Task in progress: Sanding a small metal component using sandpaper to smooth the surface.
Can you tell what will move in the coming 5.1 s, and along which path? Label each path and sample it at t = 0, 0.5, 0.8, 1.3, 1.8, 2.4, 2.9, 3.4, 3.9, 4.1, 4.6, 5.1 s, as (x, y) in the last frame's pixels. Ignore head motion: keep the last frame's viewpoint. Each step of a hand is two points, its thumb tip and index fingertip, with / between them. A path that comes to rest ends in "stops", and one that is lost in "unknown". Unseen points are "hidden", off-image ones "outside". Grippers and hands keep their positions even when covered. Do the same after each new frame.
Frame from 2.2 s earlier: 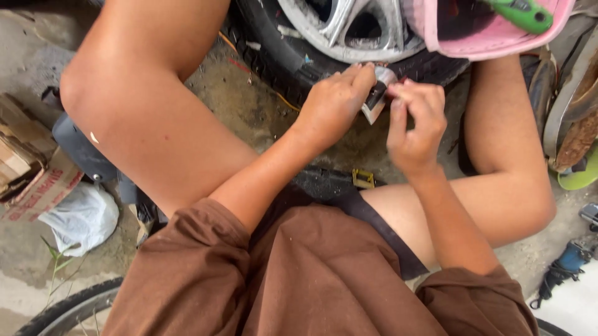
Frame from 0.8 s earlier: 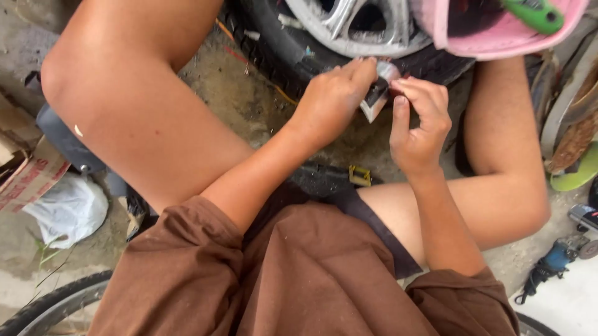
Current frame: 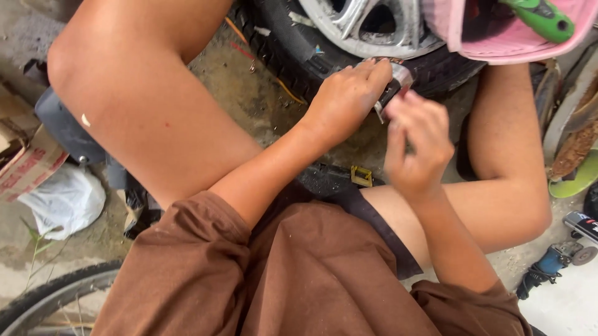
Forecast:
reddish-brown sandpaper piece: (397, 101) (391, 106) (391, 109) (397, 106) (407, 94) (400, 100) (390, 111) (392, 106) (396, 102) (408, 93) (405, 93) (400, 96)
left hand: (380, 85)/(378, 77) (379, 87)/(379, 71) (383, 86)/(385, 72) (383, 88)/(389, 63) (383, 94)/(389, 70) (385, 88)/(385, 75) (387, 88)/(387, 73) (389, 85)/(391, 70) (387, 80)/(395, 60) (391, 79)/(391, 69) (391, 79)/(388, 69) (387, 82)/(387, 68)
right hand: (393, 122)/(389, 109) (389, 125)/(383, 115) (386, 131)/(381, 121) (394, 122)/(387, 118) (404, 115)/(397, 104) (389, 127)/(386, 115) (381, 135)/(380, 122) (387, 129)/(384, 115) (389, 123)/(386, 111) (399, 118)/(397, 104) (395, 119)/(392, 105) (392, 120)/(387, 108)

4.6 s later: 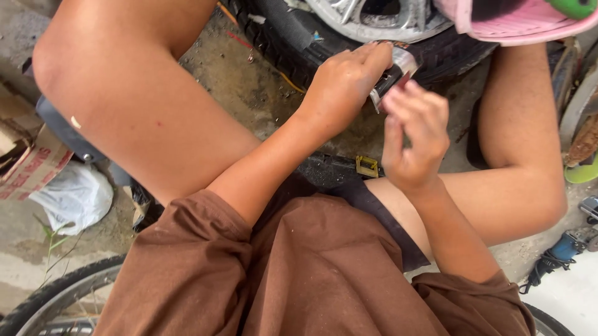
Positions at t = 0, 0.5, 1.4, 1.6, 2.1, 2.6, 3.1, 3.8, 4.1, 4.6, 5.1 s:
curved silver and black metal part: (392, 77) (389, 75) (383, 84) (382, 87) (381, 89) (379, 88) (401, 83) (386, 93) (382, 86) (388, 79) (387, 80)
reddish-brown sandpaper piece: (397, 88) (392, 91) (408, 76) (405, 79) (405, 77) (421, 86) (442, 81) (422, 99) (418, 93) (432, 79) (401, 95)
left hand: (381, 75)/(378, 64) (378, 78)/(377, 64) (373, 83)/(375, 67) (372, 84)/(377, 61) (371, 85)/(375, 58) (369, 85)/(369, 73) (380, 97)/(410, 51) (357, 106)/(405, 52) (357, 92)/(395, 51) (366, 89)/(389, 45) (369, 83)/(389, 47)
right hand: (388, 115)/(384, 101) (385, 117)/(379, 105) (404, 93)/(400, 76) (403, 98)/(398, 83) (403, 95)/(397, 80) (428, 97)/(422, 83) (463, 74)/(452, 66) (428, 85)/(433, 74) (413, 79)/(420, 75) (415, 93)/(435, 81) (387, 112)/(391, 99)

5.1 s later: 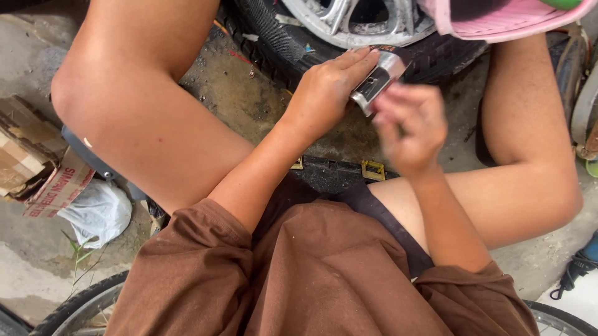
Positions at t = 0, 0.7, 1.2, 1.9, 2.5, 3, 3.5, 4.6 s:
reddish-brown sandpaper piece: (387, 96) (375, 105) (373, 104) (380, 106) (384, 103) (375, 113) (371, 116) (385, 103)
left hand: (359, 86)/(374, 50) (355, 89)/(372, 52) (358, 85)/(370, 52) (353, 99)/(370, 56) stops
right hand: (374, 113)/(378, 101) (365, 123)/(369, 111) (364, 125)/(365, 112) (370, 122)/(370, 116) (379, 113)/(376, 106) (368, 127)/(366, 120) (364, 133)/(366, 122) (376, 114)/(374, 109)

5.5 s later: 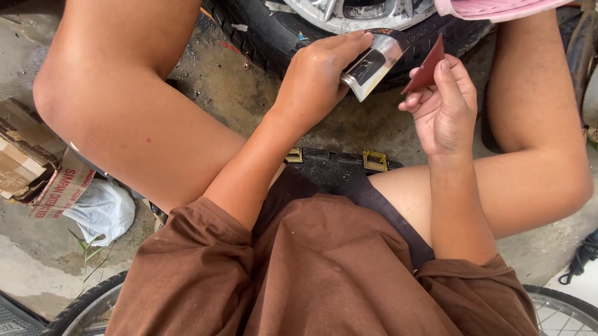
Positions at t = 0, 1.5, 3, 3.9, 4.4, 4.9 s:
curved silver and black metal part: (370, 66) (379, 76) stops
reddish-brown sandpaper piece: (426, 69) (387, 95) (381, 97) (385, 91) (381, 97) (365, 111)
left hand: (347, 74)/(368, 33) (361, 91)/(385, 56) (359, 89)/(380, 56) (363, 92)/(380, 58) (368, 94)/(382, 59) (369, 88)/(381, 62)
right hand: (448, 66)/(435, 59) (388, 112)/(386, 106) (381, 115)/(379, 110) (384, 109)/(381, 103) (378, 112)/(376, 106) (366, 131)/(364, 120)

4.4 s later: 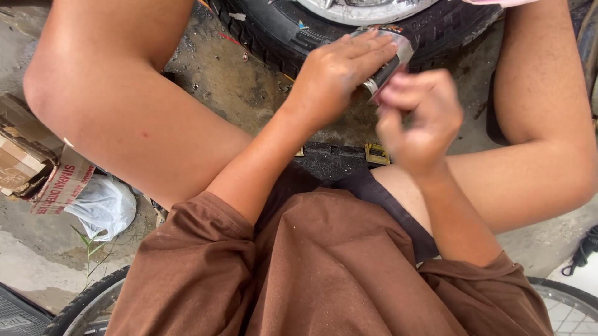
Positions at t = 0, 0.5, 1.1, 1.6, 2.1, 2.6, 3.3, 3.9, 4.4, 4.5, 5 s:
curved silver and black metal part: (386, 65) (386, 64) (380, 59) (379, 54) (377, 51) (379, 55) (376, 55) (375, 61) (374, 59) (371, 52) (375, 56)
reddish-brown sandpaper piece: (392, 86) (374, 101) (434, 56) (428, 55) (391, 70) (399, 56) (393, 68) (409, 51) (405, 54) (384, 74) (449, 54)
left hand: (377, 82)/(394, 44) (378, 76)/(391, 47) (353, 72)/(388, 35) (358, 65)/(388, 32) (350, 66)/(387, 26) (351, 71)/(389, 33) (349, 69)/(383, 34) (351, 67)/(383, 38) (348, 72)/(382, 36) stops
right hand: (388, 101)/(386, 95) (375, 122)/(373, 111) (427, 68)/(437, 50) (436, 64)/(433, 51) (384, 95)/(391, 81) (392, 77)/(395, 63) (387, 86)/(386, 73) (405, 67)/(404, 54) (400, 70)/(399, 61) (381, 92)/(381, 82) (468, 64)/(464, 49)

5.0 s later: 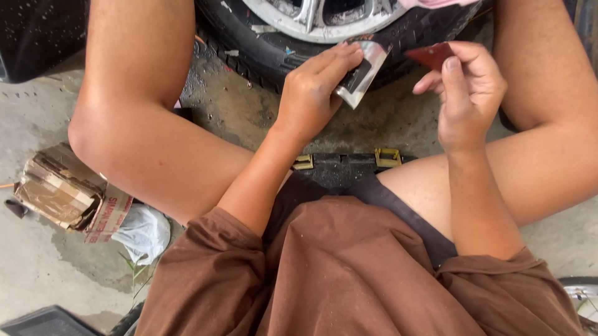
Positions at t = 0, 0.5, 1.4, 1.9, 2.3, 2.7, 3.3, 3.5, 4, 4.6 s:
curved silver and black metal part: (360, 73) (357, 75) (351, 82) (348, 83) (355, 87) (351, 80) (357, 82) (355, 83) (356, 80) (349, 74)
reddish-brown sandpaper piece: (431, 57) (365, 84) (358, 86) (354, 88) (384, 58) (355, 90) (387, 52) (379, 66) (379, 63) (363, 76)
left hand: (338, 88)/(358, 52) (342, 88)/(361, 55) (346, 86)/(351, 60) (341, 85)/(345, 63) (344, 82)/(350, 65) (342, 78)/(346, 58) (348, 79)/(352, 60) (350, 80)/(352, 60) (353, 76)/(352, 57) (344, 77)/(346, 52)
right hand: (450, 63)/(445, 49) (369, 96)/(368, 85) (363, 106)/(353, 87) (357, 107)/(349, 91) (391, 70)/(388, 53) (359, 109)/(351, 99) (393, 62)/(390, 46) (384, 82)/(377, 62) (380, 82)/(373, 68) (370, 92)/(369, 70)

